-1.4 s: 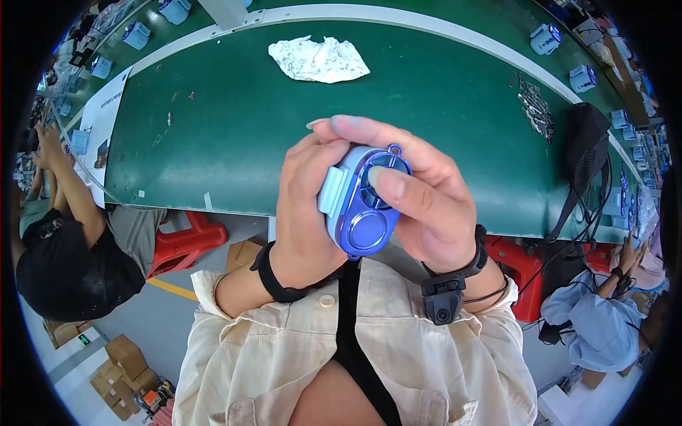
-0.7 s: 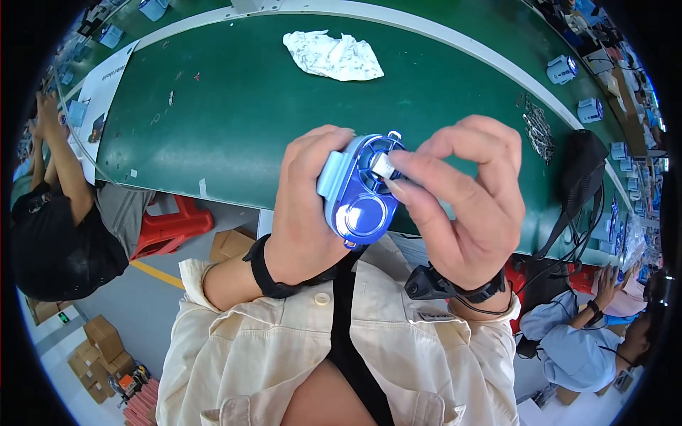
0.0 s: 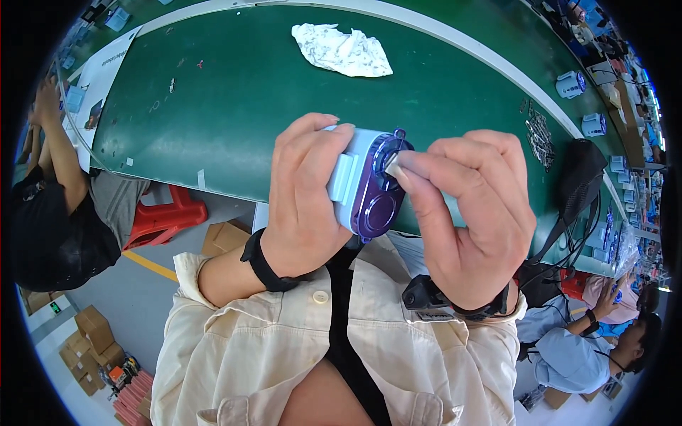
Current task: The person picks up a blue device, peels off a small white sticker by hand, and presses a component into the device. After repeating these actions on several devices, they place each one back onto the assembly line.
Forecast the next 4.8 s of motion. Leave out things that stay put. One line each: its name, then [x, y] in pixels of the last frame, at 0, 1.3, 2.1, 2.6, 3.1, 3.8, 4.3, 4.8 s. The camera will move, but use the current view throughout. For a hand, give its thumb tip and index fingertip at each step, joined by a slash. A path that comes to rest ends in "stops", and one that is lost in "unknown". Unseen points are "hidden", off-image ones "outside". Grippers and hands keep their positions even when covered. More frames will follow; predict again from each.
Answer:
light blue device with purple top: [368, 181] [364, 181] [360, 195] [373, 194] [481, 10] [515, 32] stops
light blue device with purple top: hidden hidden hidden hidden outside outside [346, 169] [361, 190]
left hand: [371, 182]/[351, 127] [378, 187]/[356, 126] [387, 209]/[360, 136] [389, 200]/[366, 136] [346, 163]/[243, 56] [260, 118]/[193, 70] [352, 231]/[347, 100] [364, 208]/[354, 131]
right hand: [413, 178]/[418, 158] [397, 139]/[353, 111] [392, 174]/[347, 131] [392, 184]/[363, 117] [506, 4]/outside outside [387, 228]/[327, 129] [415, 209]/[416, 184]

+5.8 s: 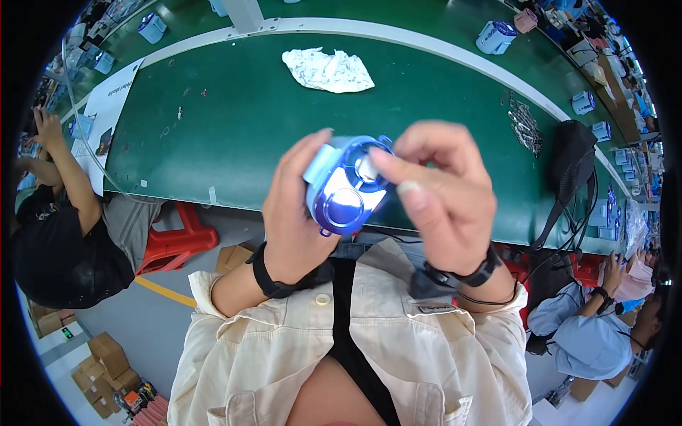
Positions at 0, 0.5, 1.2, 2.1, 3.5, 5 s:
light blue device with purple top: [347, 184] [361, 197] [356, 202] [348, 144] [461, 23] [461, 23]
light blue device with purple top: outside outside outside outside [320, 62] [349, 196]
left hand: [365, 195]/[323, 134] [371, 205]/[331, 140] [374, 215]/[334, 147] [367, 189]/[320, 113] [340, 183]/[265, 111] [359, 193]/[327, 133]
right hand: [389, 197]/[382, 142] [387, 184]/[348, 140] [381, 184]/[352, 151] [334, 192]/[340, 90] [333, 66]/[304, 28] [383, 191]/[384, 176]

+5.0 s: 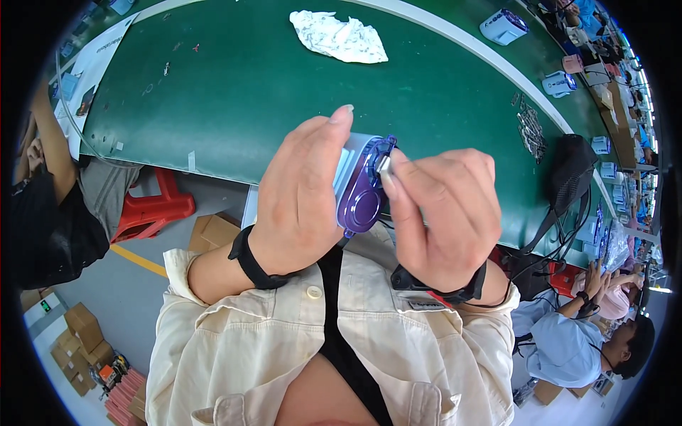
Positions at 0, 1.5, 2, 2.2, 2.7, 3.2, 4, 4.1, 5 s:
light blue device with purple top: [360, 183] [369, 209] [346, 181] [339, 180] [345, 175] [344, 172] [348, 185] [351, 185] [347, 174]
left hand: [363, 177]/[343, 105] [373, 199]/[348, 140] [371, 189]/[320, 106] [361, 181]/[310, 108] [355, 173]/[319, 114] [355, 171]/[314, 109] [369, 187]/[327, 122] [367, 185]/[319, 125] [383, 196]/[294, 112]
right hand: [395, 181]/[402, 164] [384, 190]/[367, 155] [392, 160]/[389, 114] [383, 173]/[393, 141] [378, 169]/[393, 148] [380, 168]/[391, 150] [356, 158]/[327, 131] [361, 161]/[328, 136] [344, 227]/[333, 116]

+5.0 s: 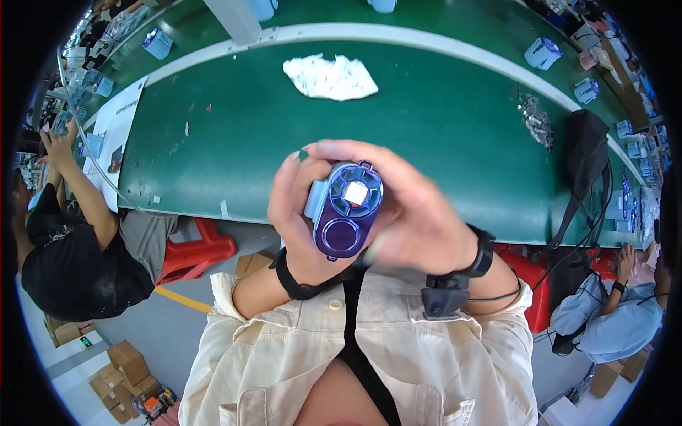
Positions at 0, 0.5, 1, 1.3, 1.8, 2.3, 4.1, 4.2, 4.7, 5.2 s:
light blue device with purple top: [345, 209] [442, 20] [528, 39] stops
light blue device with purple top: [383, 4] [383, 4] [383, 4] [392, 10] [355, 211] [354, 210] [365, 232] [366, 229] [363, 223] [358, 222]
left hand: [389, 220]/[290, 167] [367, 172]/[249, 104] [324, 154]/[226, 110] [333, 155]/[247, 97] [379, 259]/[352, 142] [374, 209]/[319, 137] [379, 225]/[322, 157] [379, 225]/[322, 156] [377, 224]/[318, 147] [375, 226]/[315, 143]
right hand: [347, 254]/[325, 162] [428, 30]/outside outside [387, 14]/[395, 0] [400, 209]/[369, 157] [384, 195]/[390, 182] [403, 191]/[328, 161] [398, 195]/[327, 163] [381, 209]/[335, 159] [380, 198]/[333, 162]

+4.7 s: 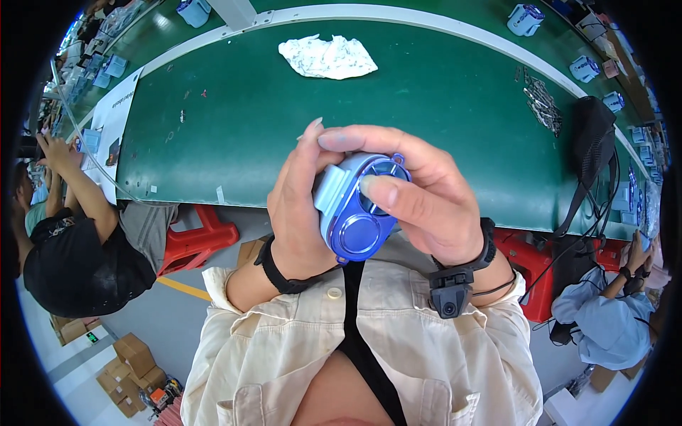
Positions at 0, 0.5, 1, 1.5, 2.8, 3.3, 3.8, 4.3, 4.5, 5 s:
light blue device with purple top: [360, 207] [355, 206] [371, 150] outside outside stops
light blue device with purple top: outside outside outside outside [213, 38] [340, 4] [329, 8] [323, 22] [330, 33] [347, 59]
left hand: [378, 206]/[312, 124] [376, 209]/[309, 120] [400, 176]/[332, 72] [368, 61]/[293, 11] [377, 134]/[322, 12] [379, 142]/[358, 45] [370, 109]/[339, 40] [362, 105]/[335, 41] [360, 106]/[332, 45] [385, 129]/[341, 52]
right hand: [380, 191]/[330, 136] [380, 179]/[329, 140] [382, 132]/[350, 105] outside [353, 114]/[316, 25] [404, 84]/[389, 52] [384, 63]/[396, 62] [374, 60]/[385, 62] [373, 63]/[381, 63] [383, 51]/[353, 52]

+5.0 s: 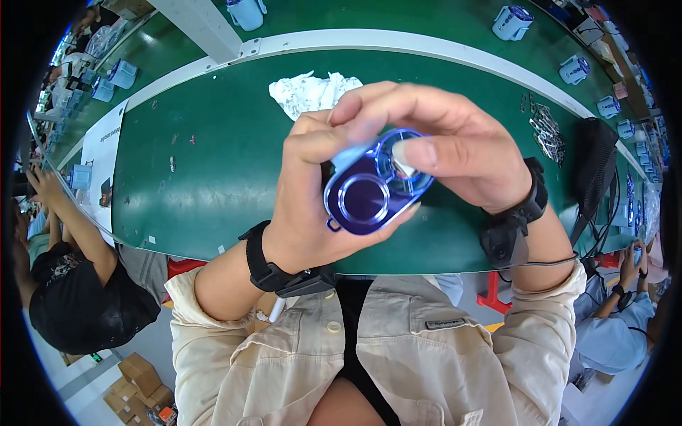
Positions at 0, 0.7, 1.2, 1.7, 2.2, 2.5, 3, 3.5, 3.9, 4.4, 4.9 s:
light blue device with purple top: [375, 182] [377, 183] [374, 190] [376, 193] [369, 188] [364, 190] [365, 182] [470, 15] [488, 16] stops
light blue device with purple top: [246, 11] [246, 11] [246, 11] [246, 11] [246, 11] [246, 11] [246, 11] [246, 11] [246, 11] [370, 91] [386, 164]
left hand: [399, 198]/[356, 128] [389, 185]/[357, 133] [386, 176]/[366, 140] [388, 186]/[361, 151] [385, 178]/[350, 145] [385, 179]/[352, 144] [392, 183]/[349, 135] [395, 171]/[302, 89] [393, 158]/[300, 85] [364, 143]/[279, 66] [404, 226]/[387, 133]
right hand: [412, 146]/[373, 134] [417, 142]/[344, 128] [389, 197]/[336, 134] [399, 181]/[331, 137] [420, 164]/[323, 117] [390, 187]/[324, 128] [392, 170]/[332, 121] outside outside [370, 117]/[317, 55] [442, 181]/[429, 157]

